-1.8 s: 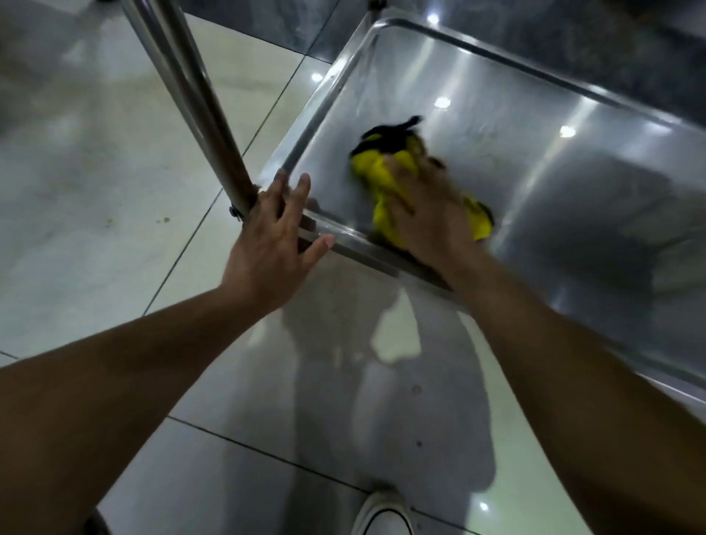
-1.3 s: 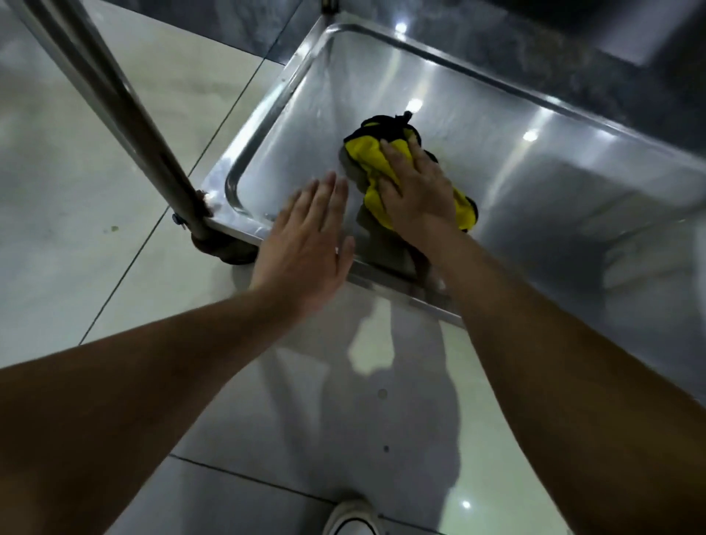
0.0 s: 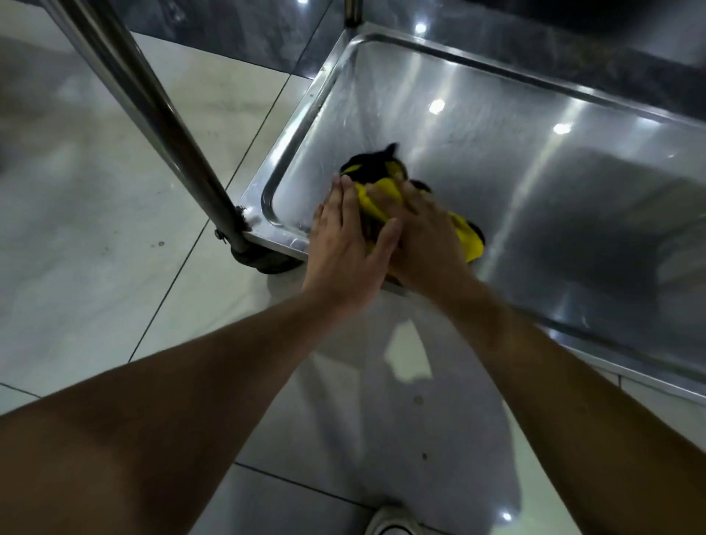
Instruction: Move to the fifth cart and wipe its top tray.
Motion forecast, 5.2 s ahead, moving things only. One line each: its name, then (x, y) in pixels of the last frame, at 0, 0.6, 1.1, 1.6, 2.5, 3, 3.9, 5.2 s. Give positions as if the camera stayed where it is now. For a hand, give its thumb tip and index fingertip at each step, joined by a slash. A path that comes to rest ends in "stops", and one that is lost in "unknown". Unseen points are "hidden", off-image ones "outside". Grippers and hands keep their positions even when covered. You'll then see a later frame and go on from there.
yellow cloth with black trim: (403, 210) (551, 270) (610, 306) outside outside outside outside (481, 188)
left hand: (394, 224)/(344, 181) (378, 239)/(361, 201) (553, 313)/(550, 268) (571, 319)/(563, 273) (560, 318)/(550, 271) (558, 316)/(553, 271) (567, 319)/(556, 273) (332, 254)/(290, 200)
right hand: (376, 230)/(375, 188) (541, 273)/(554, 234) (609, 317)/(628, 274) outside outside outside outside (466, 188)/(489, 157)

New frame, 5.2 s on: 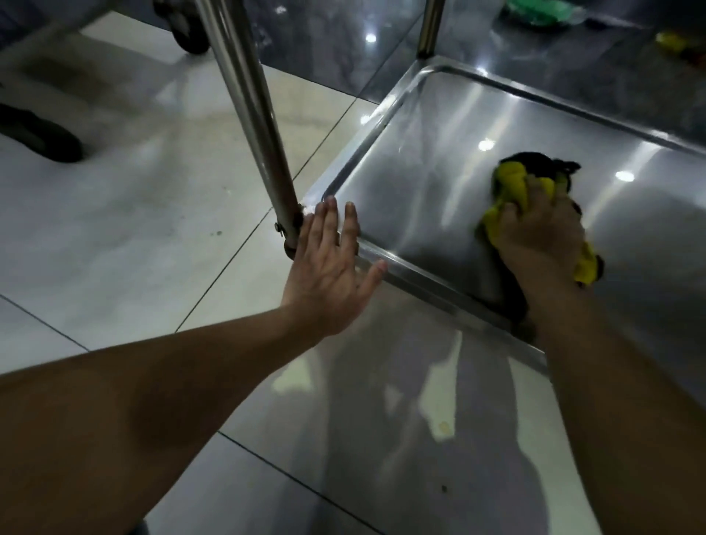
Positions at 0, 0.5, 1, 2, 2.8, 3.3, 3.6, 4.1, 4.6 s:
yellow cloth with black trim: (537, 215) (373, 178) (515, 283) outside outside outside outside (694, 306) outside
left hand: (380, 256)/(348, 202) (361, 226)/(324, 179) (369, 242)/(336, 196) outside outside outside outside (608, 342)/(593, 295) (688, 387)/(682, 334)
right hand: (522, 213)/(549, 185) (349, 190)/(354, 152) (497, 289)/(500, 247) outside outside outside outside (677, 310)/(694, 270) outside

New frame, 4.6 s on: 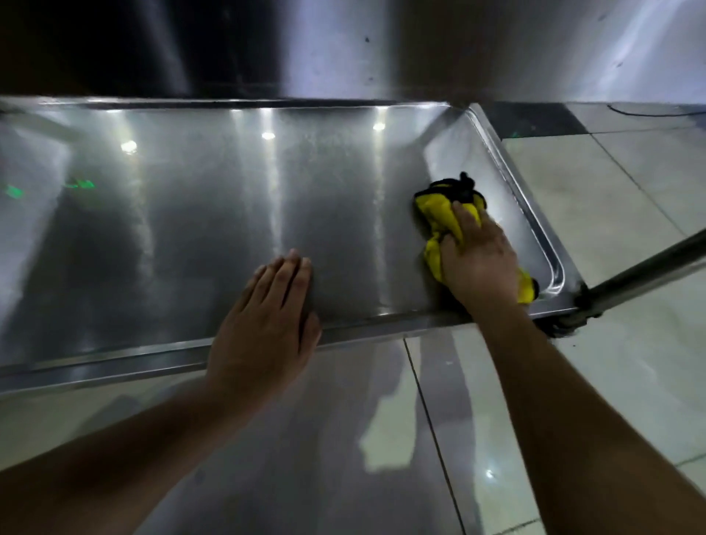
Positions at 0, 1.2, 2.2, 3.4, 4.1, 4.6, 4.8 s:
yellow cloth with black trim: (466, 237) (438, 261) (191, 277) (145, 213) (363, 212) (508, 274) (436, 304)
left hand: (311, 311)/(300, 266) (167, 327)/(155, 281) outside outside (263, 326)/(260, 278) (267, 329)/(261, 277) (272, 333)/(262, 279)
right hand: (448, 239)/(460, 206) (418, 257)/(432, 221) (157, 283)/(168, 237) (116, 214)/(125, 177) (357, 213)/(364, 179) (492, 270)/(506, 239) (421, 307)/(434, 270)

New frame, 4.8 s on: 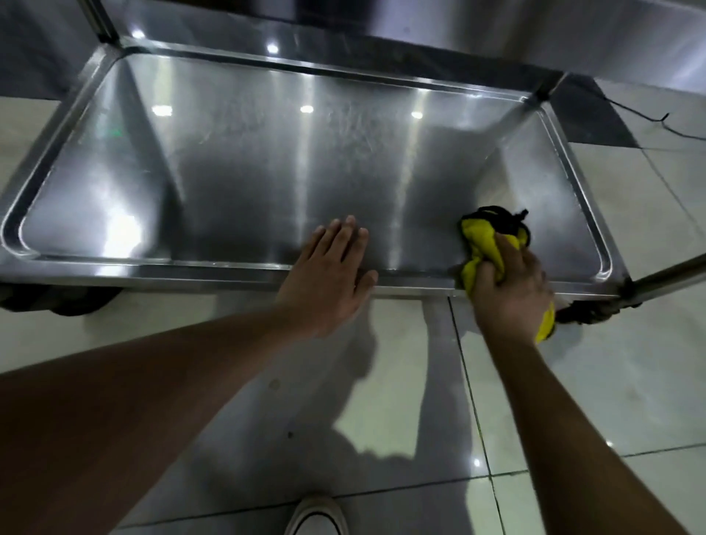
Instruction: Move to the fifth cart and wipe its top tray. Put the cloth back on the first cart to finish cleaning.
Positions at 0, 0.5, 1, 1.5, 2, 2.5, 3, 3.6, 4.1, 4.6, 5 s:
yellow cloth with black trim: (502, 268) (370, 270) (89, 256) outside hidden hidden hidden hidden hidden hidden hidden
left hand: (368, 268)/(361, 225) (137, 292)/(132, 258) outside outside unknown
right hand: (491, 267)/(502, 240) (343, 273)/(355, 242) (59, 271)/(62, 234) outside unknown

